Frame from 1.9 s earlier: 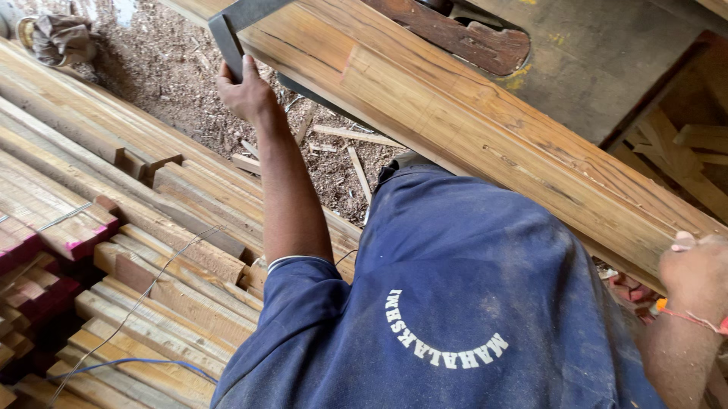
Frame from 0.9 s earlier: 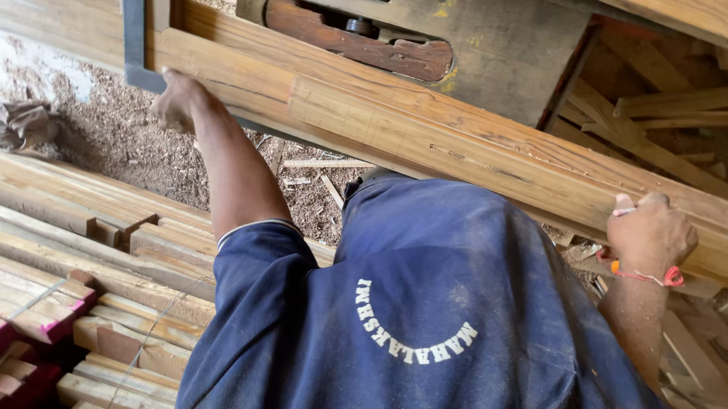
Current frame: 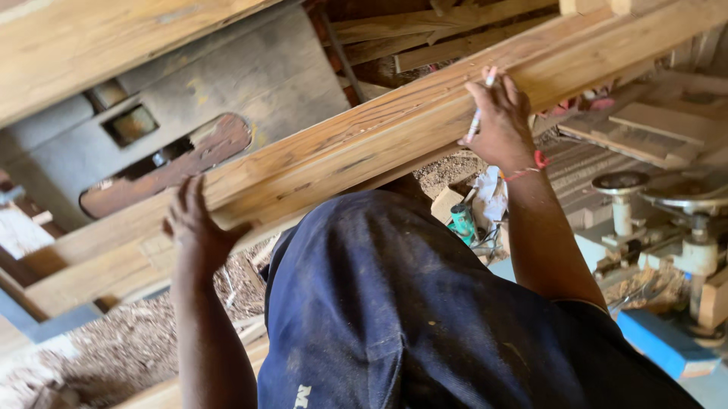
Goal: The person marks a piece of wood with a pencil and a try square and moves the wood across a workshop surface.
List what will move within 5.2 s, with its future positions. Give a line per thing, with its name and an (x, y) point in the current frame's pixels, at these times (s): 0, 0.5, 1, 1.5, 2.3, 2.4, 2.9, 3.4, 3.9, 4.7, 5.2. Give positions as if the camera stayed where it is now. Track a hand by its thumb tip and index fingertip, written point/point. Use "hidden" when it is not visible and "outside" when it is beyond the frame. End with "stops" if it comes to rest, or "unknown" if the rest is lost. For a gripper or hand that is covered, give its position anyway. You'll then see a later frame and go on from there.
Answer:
pink and white pencil: (480, 108) (473, 102) (478, 102) (459, 105) (345, 68) (352, 66) (478, 16) (485, 5) outside outside outside
long narrow wooden plank: (427, 134) (446, 125) (455, 118) (430, 121) (349, 72) (354, 70) (353, 58) (309, 86) (316, 49) (306, 35) (313, 31)
left hand: (257, 231)/(198, 176) (275, 226)/(247, 167) (285, 220)/(245, 181) (266, 230)/(235, 186) (178, 204)/(143, 166) (176, 201)/(144, 160) (195, 181)/(152, 166) (181, 186)/(124, 156) (152, 158)/(100, 181) (181, 113)/(194, 104) (184, 113)/(190, 104)
right hand: (458, 145)/(472, 80) (479, 119)/(467, 90) (469, 131)/(472, 81) (462, 113)/(449, 88) (352, 85)/(335, 57) (352, 90)/(339, 54) (466, 9)/outside outside outside outside outside

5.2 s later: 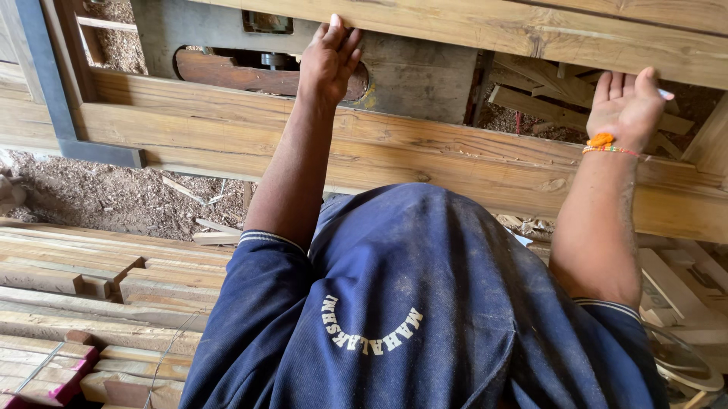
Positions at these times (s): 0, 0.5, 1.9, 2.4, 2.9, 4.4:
metal try square: (50, 91) (50, 91) (50, 91) (68, 65) (101, 30) (480, 20)
pink and white pencil: (664, 94) (658, 98) hidden (524, 140) (523, 124) (535, 137)
long narrow wooden plank: (489, 25) (488, 31) hidden (433, 126) (445, 116) (485, 97)
left hand: (332, 20)/(335, 14) (328, 28)/(337, 19) (119, 77)/(99, 115) (111, 101)/(109, 116) (136, 84)/(138, 83) (439, 77)/(441, 61)

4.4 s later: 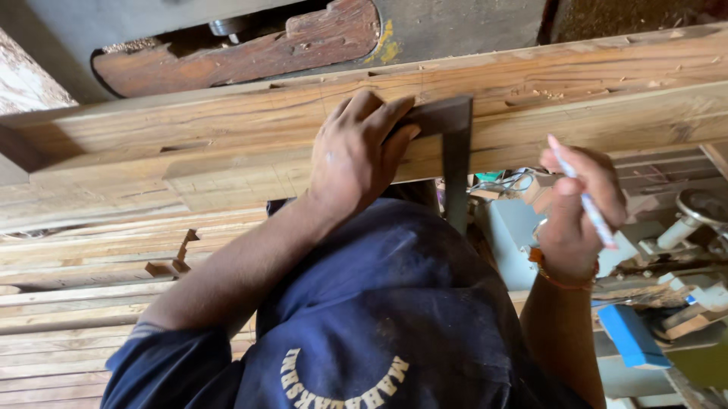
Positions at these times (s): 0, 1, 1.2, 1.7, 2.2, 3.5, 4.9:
metal try square: (455, 127) (506, 111) (506, 113) (508, 111) (517, 109) (595, 102) (643, 95)
pink and white pencil: (581, 192) (516, 191) (514, 191) (512, 197) (512, 190) (564, 188) (605, 172)
long narrow wooden plank: (495, 139) (509, 126) stops
left hand: (417, 128)/(413, 96) (437, 147)/(422, 100) (437, 149)/(424, 101) (436, 149)/(423, 100) (437, 148)/(422, 102) (470, 138)/(484, 85) (507, 132)/(517, 76)
right hand: (573, 179)/(563, 157) (496, 168)/(510, 157) (492, 167)/(507, 157) (492, 170)/(502, 161) (494, 164)/(503, 154) (543, 150)/(553, 144) (586, 141)/(596, 130)

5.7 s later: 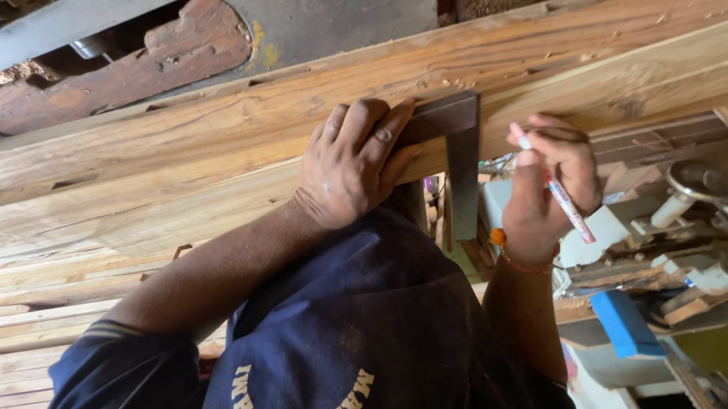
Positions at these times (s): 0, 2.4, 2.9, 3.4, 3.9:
metal try square: (461, 127) (452, 143) (460, 141) (489, 145) (483, 140)
pink and white pencil: (553, 183) hidden (583, 156) outside (719, 235)
left hand: (416, 147)/(410, 93) (425, 167)/(392, 125) (422, 169)/(379, 123) (452, 167)/(418, 124) (447, 166)/(406, 121)

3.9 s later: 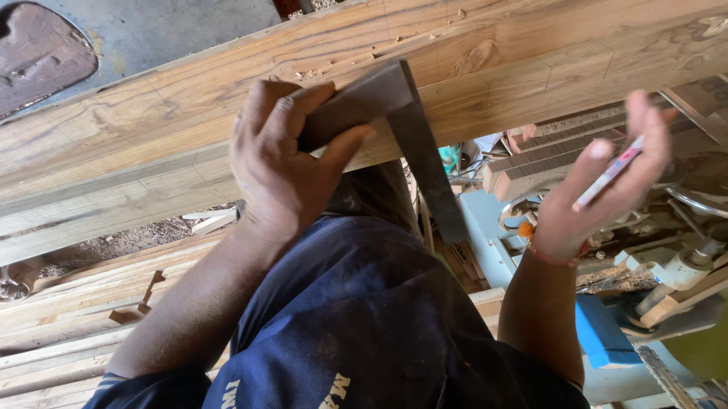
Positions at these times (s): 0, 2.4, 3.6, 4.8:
pink and white pencil: (610, 174) (392, 128) (445, 120) (605, 117)
long narrow wooden plank: (438, 114) (250, 152) (281, 168) (321, 78)
right hand: (601, 142)/(647, 103) (386, 166)/(380, 118) (416, 150)/(435, 116) (603, 86)/(621, 63)

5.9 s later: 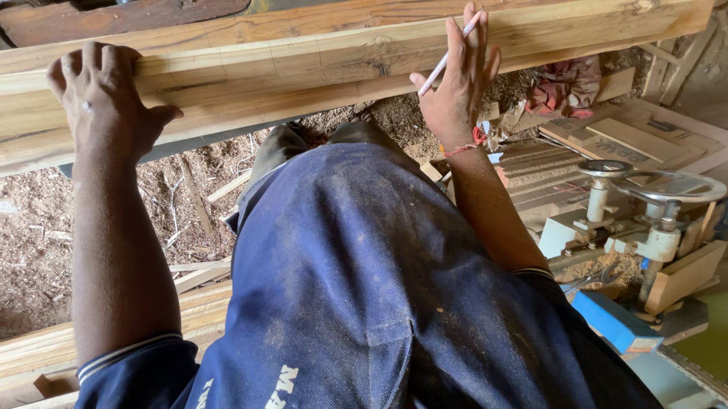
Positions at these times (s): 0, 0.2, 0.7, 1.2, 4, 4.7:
pink and white pencil: (449, 55) (445, 56) (446, 33) (445, 51) stops
long narrow wooden plank: (353, 57) (343, 60) (345, 38) (346, 48) (332, 51) (332, 54)
left hand: (177, 119)/(127, 68) (177, 114)/(130, 68) (171, 93)/(117, 42) (158, 91)/(113, 57) (199, 73)/(176, 72) (200, 68)/(183, 73)
right hand: (412, 76)/(454, 21) (411, 76)/(447, 22) (423, 70)/(441, 14) (435, 69)/(440, 15) (433, 55)/(442, 19) (437, 63)/(444, 26)

